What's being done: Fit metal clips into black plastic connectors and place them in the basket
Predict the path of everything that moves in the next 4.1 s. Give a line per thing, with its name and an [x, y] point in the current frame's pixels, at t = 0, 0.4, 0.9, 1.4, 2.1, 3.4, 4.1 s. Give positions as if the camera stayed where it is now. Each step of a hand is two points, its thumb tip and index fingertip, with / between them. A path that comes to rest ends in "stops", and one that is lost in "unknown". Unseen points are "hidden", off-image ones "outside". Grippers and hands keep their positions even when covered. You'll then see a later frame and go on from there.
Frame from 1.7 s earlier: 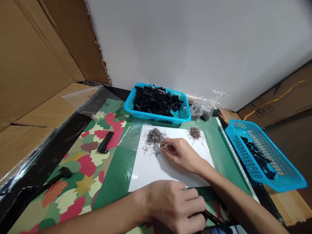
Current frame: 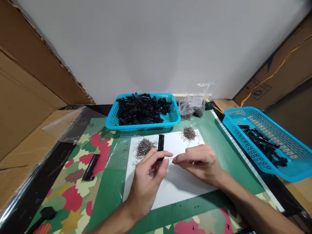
black plastic connector: [160, 147] [163, 146] [160, 146] [167, 151] [170, 154] [180, 162] [176, 164]
thin metal pick tool: hidden hidden hidden hidden [188, 175] hidden [180, 146]
left hand: [167, 160]/[171, 158] [169, 159]/[171, 165] [168, 158]/[169, 162] [165, 164]/[160, 138] [166, 169]/[165, 147] [173, 169]/[175, 165] [172, 167]/[173, 167]
right hand: [179, 160]/[175, 164] [175, 162]/[172, 163] [171, 160]/[171, 160] [178, 164]/[175, 167] [179, 165]/[171, 168] [187, 150]/[179, 154] [173, 153]/[175, 159]

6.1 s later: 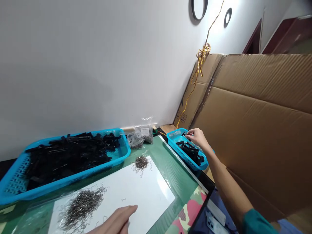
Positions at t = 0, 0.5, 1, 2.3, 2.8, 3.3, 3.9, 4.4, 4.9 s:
black plastic connector: hidden hidden hidden [80, 198] [96, 199] [98, 201] [114, 207] [108, 209] [107, 210]
thin metal pick tool: hidden hidden hidden [126, 203] [125, 203] [123, 209] [124, 205] [125, 195] [137, 205]
right hand: [184, 134]/[185, 134] [178, 135]/[178, 131] [119, 147]/[116, 149] [129, 201]/[122, 208] [125, 208]/[124, 208] [130, 207]/[126, 213] [119, 214]/[122, 201] [115, 211]/[120, 210] [124, 208]/[122, 213]

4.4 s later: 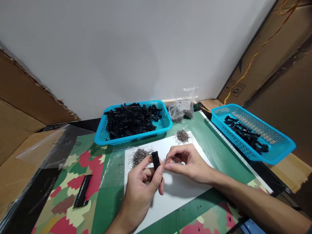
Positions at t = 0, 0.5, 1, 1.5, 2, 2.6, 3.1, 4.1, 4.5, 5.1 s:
black plastic connector: [156, 163] [156, 164] [158, 162] [161, 163] [164, 163] [162, 161] [161, 161] [164, 163] [167, 163] [169, 155]
thin metal pick tool: [170, 158] [181, 169] [177, 183] [177, 185] [176, 185] [177, 182] [180, 168] [178, 169] [178, 163] [177, 155]
small metal wire clip: [164, 164] [165, 166] [161, 170] [162, 171] hidden hidden hidden hidden hidden hidden
left hand: [166, 165]/[163, 163] [153, 159]/[161, 155] [154, 162]/[160, 155] [157, 164]/[163, 155] [162, 164]/[169, 159] [161, 162]/[167, 162] [159, 159]/[163, 157] [160, 161]/[163, 157] [161, 163]/[163, 157] [167, 170]/[168, 166]
right hand: [163, 170]/[166, 168] [169, 168]/[169, 172] [168, 170]/[165, 178] [170, 170]/[166, 176] [172, 168]/[166, 174] [168, 171]/[163, 175] [165, 169]/[166, 170] [166, 174]/[167, 174] [165, 169]/[171, 174] [170, 157]/[174, 165]

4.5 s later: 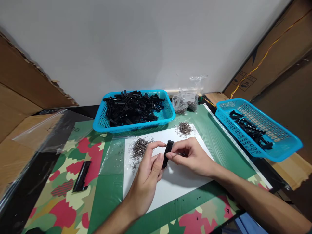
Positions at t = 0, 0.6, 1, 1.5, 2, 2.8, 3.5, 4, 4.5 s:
black plastic connector: [168, 153] [169, 146] [168, 148] [169, 149] [170, 155] [168, 155] [175, 152] [173, 156] [171, 152]
thin metal pick tool: [179, 155] [179, 146] [176, 154] [176, 147] [175, 139] [172, 142] [179, 130] [175, 147] [175, 148]
left hand: [161, 154]/[163, 147] [167, 160]/[169, 157] [166, 160]/[165, 157] [161, 157]/[163, 154] [165, 158]/[167, 157] [165, 158]/[167, 160] [166, 159]/[169, 155] [167, 160]/[172, 155] [167, 157]/[169, 151]
right hand: [166, 160]/[172, 165] [171, 148]/[174, 156] [170, 150]/[170, 160] [174, 139]/[172, 145] [169, 143]/[170, 148] [164, 146]/[167, 155] [176, 133]/[172, 135] [175, 150]/[173, 153] [176, 148]/[172, 152]

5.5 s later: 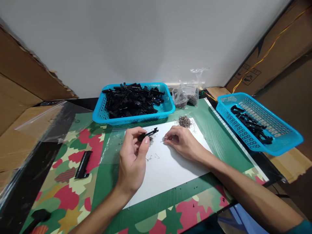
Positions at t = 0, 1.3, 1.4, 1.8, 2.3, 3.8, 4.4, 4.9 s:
black plastic connector: [148, 134] [154, 132] [154, 133] [159, 135] [160, 136] [162, 138] [167, 146] [167, 150]
thin metal pick tool: hidden [169, 141] [167, 142] [169, 143] [170, 141] [175, 161] [178, 165] [178, 172]
left hand: [148, 137]/[146, 134] [157, 144]/[161, 145] [158, 144]/[161, 144] [162, 146]/[165, 148] [162, 148]/[165, 150] [156, 149]/[157, 141] [156, 147]/[155, 149] [158, 148]/[155, 153]
right hand: [165, 141]/[164, 142] [175, 140]/[176, 145] [174, 139]/[174, 143] [167, 143]/[166, 146] [168, 143]/[165, 143] [169, 148]/[163, 148] [173, 152]/[165, 152] [169, 159]/[163, 159]

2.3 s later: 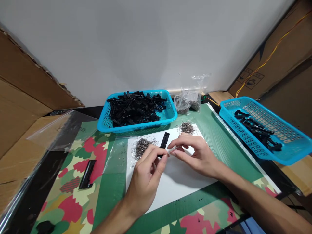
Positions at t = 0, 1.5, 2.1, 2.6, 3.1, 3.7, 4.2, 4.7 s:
black plastic connector: [164, 144] [165, 147] [171, 155] [171, 160] [170, 160] [171, 150] [168, 145] [169, 147]
thin metal pick tool: [174, 150] [180, 171] [183, 176] [182, 184] [183, 178] [184, 163] [180, 154] [180, 160]
left hand: [166, 157]/[169, 159] [160, 159]/[160, 149] [160, 156]/[159, 158] [162, 158]/[159, 162] [161, 156]/[158, 161] [166, 158]/[164, 150] [158, 158]/[164, 159] [154, 163]/[167, 160]
right hand: [172, 152]/[169, 152] [173, 158]/[167, 157] [178, 162]/[169, 162] [174, 169]/[167, 169] [173, 166]/[168, 167] [177, 153]/[173, 156] [173, 151]/[169, 150] [172, 154]/[169, 156]

